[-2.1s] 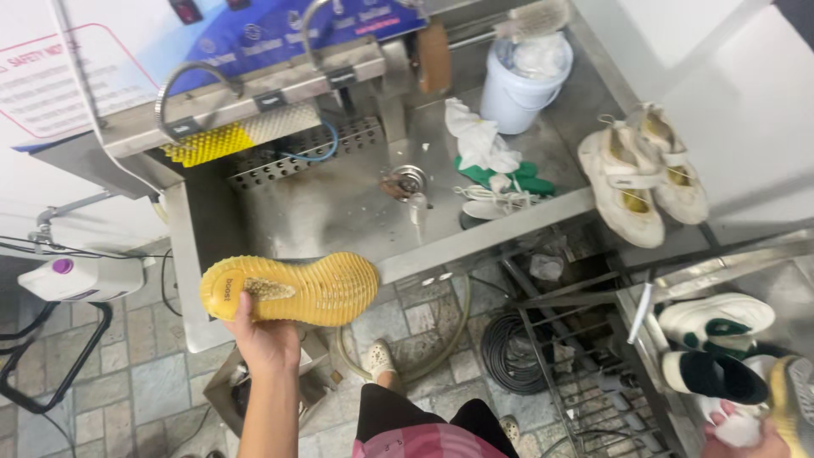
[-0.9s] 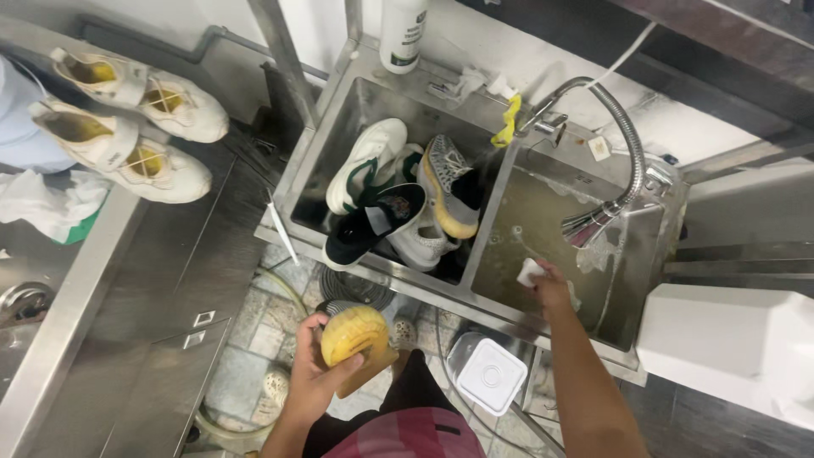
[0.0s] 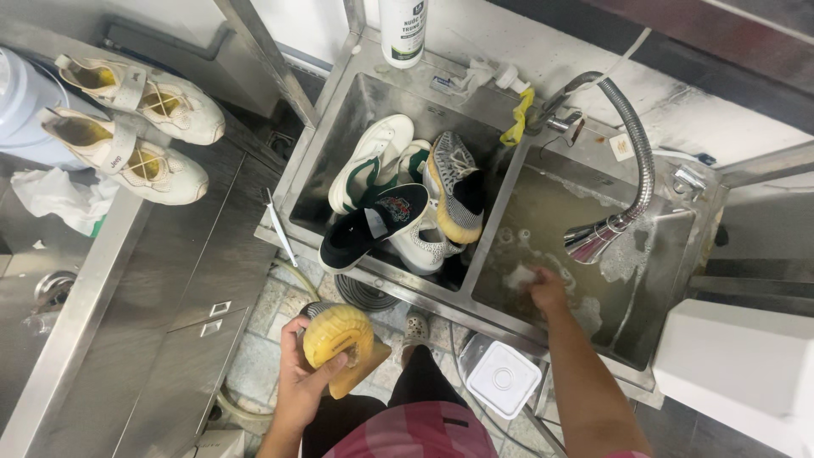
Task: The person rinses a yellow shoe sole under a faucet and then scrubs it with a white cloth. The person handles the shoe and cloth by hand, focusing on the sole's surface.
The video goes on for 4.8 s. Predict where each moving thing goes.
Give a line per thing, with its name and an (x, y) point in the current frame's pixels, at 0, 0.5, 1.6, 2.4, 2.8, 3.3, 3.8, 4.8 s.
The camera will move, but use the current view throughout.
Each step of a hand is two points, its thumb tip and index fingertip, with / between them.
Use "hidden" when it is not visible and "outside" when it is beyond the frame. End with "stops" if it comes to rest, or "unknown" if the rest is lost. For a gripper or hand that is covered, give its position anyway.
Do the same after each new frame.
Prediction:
sneaker with yellow sole: (342, 343) (341, 350) outside outside outside outside outside outside
small white sponge cloth: (519, 276) (519, 276) (302, 288) outside outside outside outside outside
left hand: (343, 357)/(313, 323) (344, 363)/(310, 332) outside outside outside outside outside outside
right hand: (516, 278)/(523, 259) (513, 286)/(526, 262) (296, 275)/(280, 267) outside outside outside outside outside

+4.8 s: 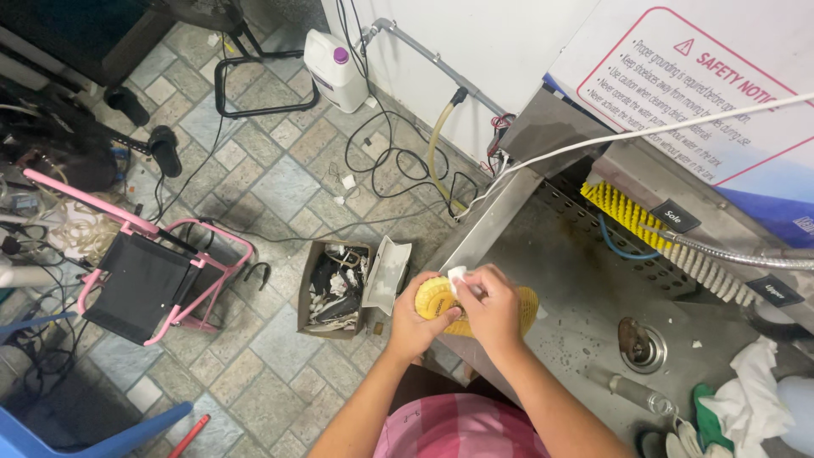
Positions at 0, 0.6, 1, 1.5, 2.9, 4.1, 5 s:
sneaker with yellow sole: (466, 309) (463, 308) (463, 308) (470, 331) (469, 329) (479, 333) (471, 334)
small white sponge cloth: (459, 277) (462, 290) (468, 277) (463, 280) (460, 282) (462, 278) (467, 293)
left hand: (457, 312)/(440, 278) (456, 311)/(439, 277) (452, 309)/(436, 274) (441, 302)/(439, 277) (445, 302)/(439, 277) (449, 294)/(435, 279) (433, 279)/(431, 275)
right hand: (457, 283)/(467, 284) (459, 295)/(468, 295) (471, 286)/(471, 271) (467, 296)/(468, 282) (465, 287)/(466, 277) (465, 289)/(470, 275) (472, 304)/(464, 297)

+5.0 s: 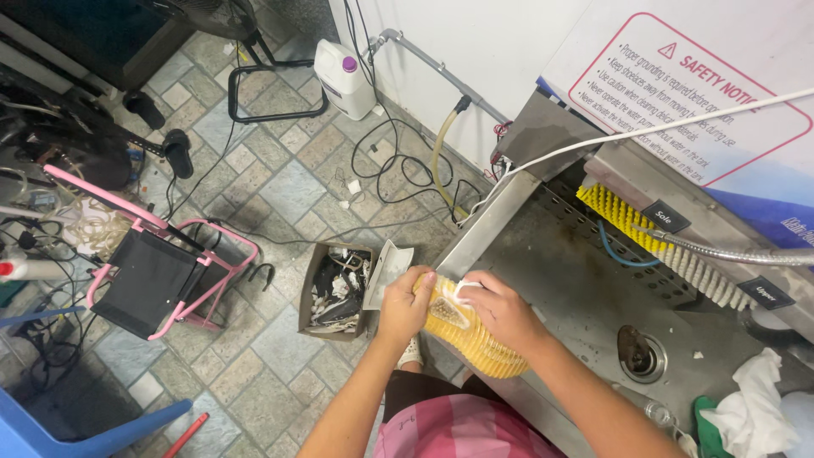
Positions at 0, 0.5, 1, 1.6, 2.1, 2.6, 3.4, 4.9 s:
small white sponge cloth: (466, 290) (460, 294) (465, 293) (451, 283) (469, 280) (466, 287) (457, 276) (438, 278)
right hand: (470, 300)/(463, 293) (473, 302)/(459, 296) (472, 299)/(464, 293) (465, 281)/(455, 275) (476, 288)/(465, 281) (473, 294)/(464, 291) (462, 281)/(453, 276) (446, 280)/(438, 278)

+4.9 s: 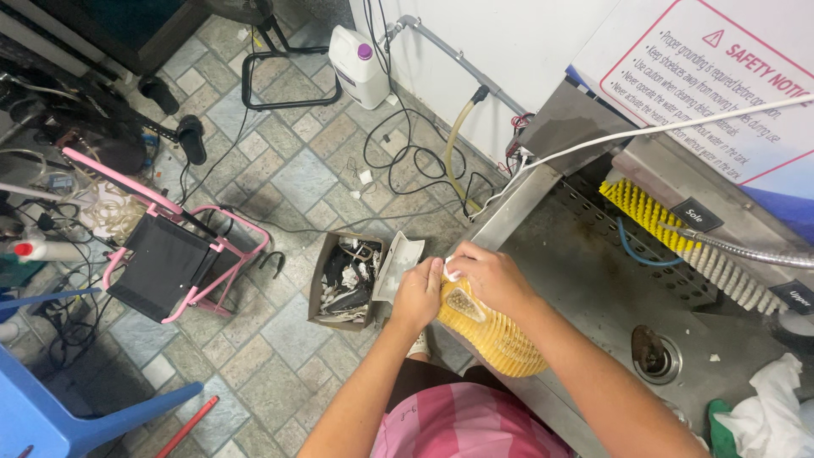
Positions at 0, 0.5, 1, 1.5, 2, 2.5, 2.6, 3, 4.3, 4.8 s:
sneaker with yellow sole: (487, 331) (488, 327) (489, 327) (481, 320) (493, 320) (490, 322) (488, 317) (484, 317) (503, 307) (501, 309)
small white sponge cloth: (452, 268) (471, 268) (490, 267) (478, 285) (469, 294) (468, 294) (469, 300) (490, 297) (486, 315) (485, 308)
left hand: (439, 260)/(441, 271) (440, 259)/(443, 269) (456, 270)/(455, 269) (477, 329)/(463, 282) (475, 332)/(463, 288) (476, 337)/(460, 291) (477, 337)/(461, 293) (487, 337)/(469, 288) (481, 331)/(477, 284) (480, 329)/(476, 285)
right hand: (459, 271)/(451, 268) (475, 276)/(473, 269) (491, 276)/(497, 253) (481, 291)/(478, 276) (472, 291)/(475, 279) (474, 297)/(473, 285) (478, 302)/(477, 291) (492, 308)/(498, 290) (484, 319)/(488, 303) (490, 316)/(489, 301)

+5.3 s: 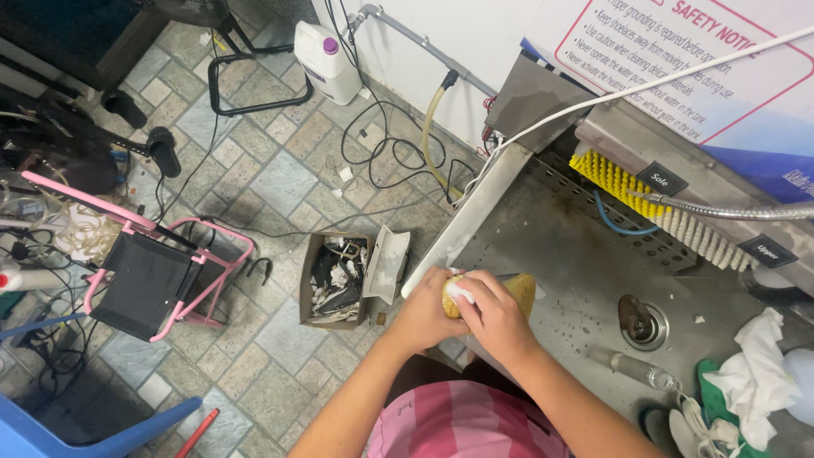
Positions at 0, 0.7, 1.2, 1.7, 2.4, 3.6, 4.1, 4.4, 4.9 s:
sneaker with yellow sole: (485, 298) (484, 294) (486, 295) (472, 301) (454, 273) (427, 300) (430, 306) stops
small white sponge cloth: (458, 291) (469, 293) (462, 296) (478, 283) (502, 274) (468, 266) (469, 257) (466, 272) (467, 273)
left hand: (469, 322)/(458, 273) (467, 320)/(461, 275) (467, 320)/(461, 273) (468, 320)/(459, 271) (454, 274)/(429, 231) (449, 313)/(423, 246) (466, 311)/(424, 258) stops
right hand: (458, 297)/(460, 283) (473, 302)/(471, 286) (475, 300)/(468, 287) (483, 289)/(479, 276) (506, 271)/(497, 261) (469, 276)/(471, 256) (473, 258)/(471, 250) (472, 276)/(473, 262) (471, 275)/(473, 262)

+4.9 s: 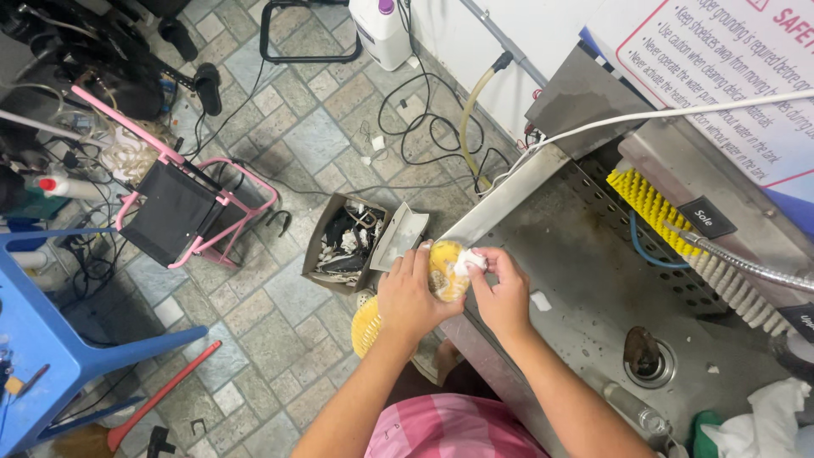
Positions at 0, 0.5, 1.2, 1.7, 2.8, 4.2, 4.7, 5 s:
sneaker with yellow sole: (426, 289) (422, 291) (423, 291) (423, 290) (426, 299) (416, 303) stops
small white sponge cloth: (469, 262) (461, 256) (465, 248) (461, 247) (482, 267) (450, 289) (461, 249) (459, 264)
left hand: (462, 298)/(427, 241) (460, 300)/(424, 243) (459, 304)/(427, 246) (460, 304)/(428, 245) (467, 319)/(435, 259) (467, 305)/(434, 253) (463, 304)/(432, 254) (459, 307)/(429, 254)
right hand: (473, 265)/(477, 252) (465, 259)/(467, 245) (472, 245)/(470, 232) (463, 237)/(462, 226) (485, 286)/(484, 259) (458, 293)/(452, 289) (465, 250)/(462, 246) (460, 265)/(458, 263)

